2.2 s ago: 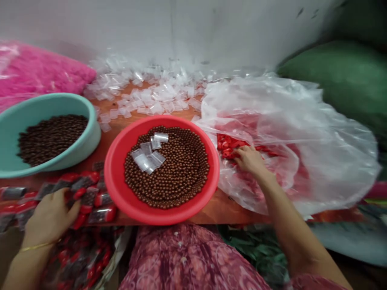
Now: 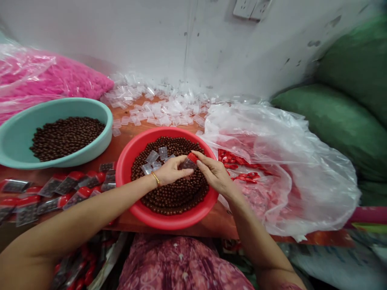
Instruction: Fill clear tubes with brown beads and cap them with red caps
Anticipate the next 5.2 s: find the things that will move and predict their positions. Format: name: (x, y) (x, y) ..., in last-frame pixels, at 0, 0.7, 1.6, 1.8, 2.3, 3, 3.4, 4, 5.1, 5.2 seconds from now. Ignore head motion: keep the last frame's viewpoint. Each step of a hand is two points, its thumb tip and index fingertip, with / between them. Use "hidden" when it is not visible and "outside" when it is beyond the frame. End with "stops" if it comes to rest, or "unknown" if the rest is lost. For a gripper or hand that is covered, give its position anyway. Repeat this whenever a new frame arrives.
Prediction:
clear plastic tube: (187, 164) (183, 169) (186, 166) (186, 167) (184, 172) (189, 185) hidden hidden hidden hidden
red cap: (193, 158) (189, 167) (189, 162) (191, 161) (188, 170) (193, 184) hidden hidden hidden hidden
red cap: hidden hidden hidden hidden hidden hidden hidden (234, 160) (207, 162) (208, 161)
left hand: (196, 173)/(194, 165) (188, 178)/(183, 176) (189, 173)/(186, 174) (188, 174)/(186, 173) (188, 178)/(185, 179) (187, 188)/(187, 182) unknown
right hand: (197, 162)/(189, 152) (190, 173)/(185, 167) (192, 167)/(185, 157) (194, 166)/(187, 154) (193, 175)/(181, 165) (189, 157)/(181, 158) (226, 155)/(221, 156) (230, 164)/(229, 161) (204, 164)/(200, 166) (204, 164)/(201, 166)

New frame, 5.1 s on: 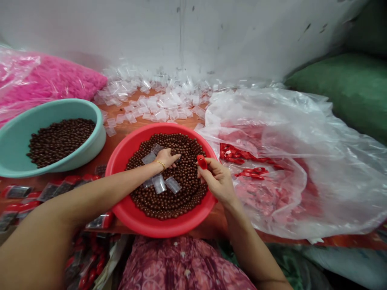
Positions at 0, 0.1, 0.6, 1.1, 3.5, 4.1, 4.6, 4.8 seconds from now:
clear plastic tube: hidden (179, 150) (184, 158) (182, 166) hidden hidden hidden hidden
red cap: (202, 162) (203, 162) (206, 156) (184, 159) hidden hidden hidden hidden
clear plastic tube: hidden hidden hidden hidden hidden (175, 168) (180, 164) (182, 162)
red cap: hidden hidden hidden hidden hidden (200, 161) (212, 158) (212, 158)
left hand: (180, 156)/(178, 158) (181, 154)/(179, 154) (187, 166)/(186, 155) (189, 174)/(189, 167) (84, 204)/(98, 195) (180, 172)/(168, 173) unknown
right hand: (199, 166)/(195, 167) (199, 165)/(196, 167) (206, 160)/(198, 155) (192, 167)/(183, 153) (243, 166)/(242, 165) (194, 168)/(198, 175) (206, 164)/(202, 170) (207, 162)/(201, 168)

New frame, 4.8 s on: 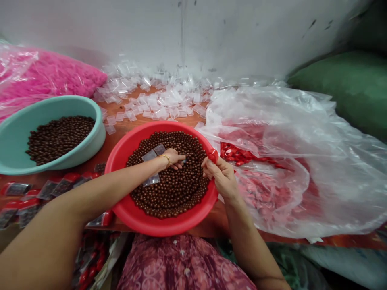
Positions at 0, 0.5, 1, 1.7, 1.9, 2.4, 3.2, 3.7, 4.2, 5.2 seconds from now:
clear plastic tube: (182, 160) (179, 151) (180, 159) (180, 163) (180, 162) (182, 168) (174, 171) hidden hidden hidden
red cap: (213, 156) (200, 157) (192, 159) (187, 157) (188, 158) (188, 165) (182, 168) hidden hidden hidden
red cap: hidden hidden hidden hidden hidden hidden hidden hidden (238, 155) (206, 161)
left hand: (187, 158)/(184, 162) (184, 159)/(182, 152) (185, 167)/(187, 159) (190, 170)/(185, 167) (192, 171)/(186, 167) (188, 179)/(186, 175) (178, 178)/(173, 174) unknown
right hand: (207, 161)/(201, 166) (211, 158)/(202, 157) (193, 165)/(191, 160) (194, 168)/(185, 149) (192, 168)/(184, 148) (192, 163)/(185, 162) (218, 140)/(189, 133) (228, 149)/(234, 152) (237, 160)/(239, 155) (197, 162)/(197, 162)

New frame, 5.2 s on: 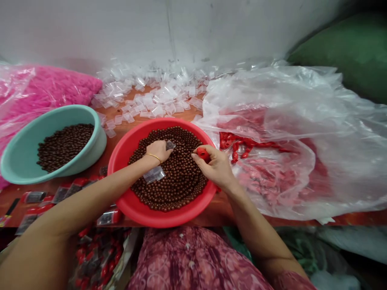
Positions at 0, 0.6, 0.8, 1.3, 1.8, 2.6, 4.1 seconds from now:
clear plastic tube: (169, 146) (172, 148) (174, 143) (178, 152) (183, 160) (180, 160) (181, 163)
red cap: (203, 153) (203, 154) (204, 153) (203, 147) (197, 149) (187, 152) (186, 160)
left hand: (172, 150)/(164, 150) (178, 146)/(177, 149) (181, 147)/(178, 145) (187, 161)/(185, 151) (188, 169)/(190, 159) (188, 168)/(187, 163) (184, 174)/(182, 171)

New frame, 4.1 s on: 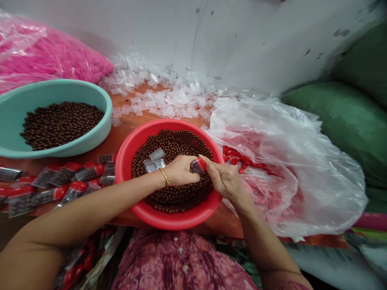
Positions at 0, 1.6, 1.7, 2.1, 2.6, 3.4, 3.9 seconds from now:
clear plastic tube: hidden (160, 155) (159, 155) (164, 155) (177, 144) (195, 161) (193, 165)
red cap: hidden hidden (242, 153) (213, 160) (217, 155) (206, 153) (200, 159)
left hand: (197, 177)/(196, 174) (131, 161)/(130, 153) (154, 156)/(151, 155) (167, 157)/(158, 161) (181, 149)/(179, 147) (202, 172)/(200, 163) (200, 171)/(195, 168)
right hand: (208, 165)/(198, 160) (235, 163)/(236, 160) (239, 158)/(239, 153) (213, 165)/(214, 159) (214, 161)/(213, 154) (209, 158)/(199, 147) (204, 166)/(197, 150)

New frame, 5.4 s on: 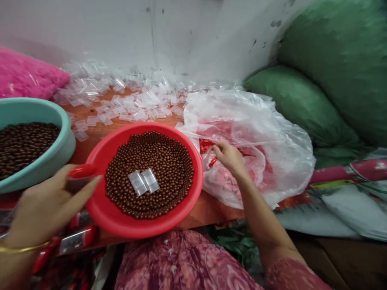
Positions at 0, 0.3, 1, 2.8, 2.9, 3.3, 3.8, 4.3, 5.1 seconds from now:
clear plastic tube: hidden hidden hidden (148, 149) (153, 147) (159, 153) (165, 163) (162, 168) (157, 158)
red cap: hidden (214, 152) (166, 162) hidden hidden (175, 138) (169, 149) (165, 155) (163, 149)
right hand: (210, 144)/(209, 148) (212, 155)/(217, 156) (165, 167)/(159, 169) unknown

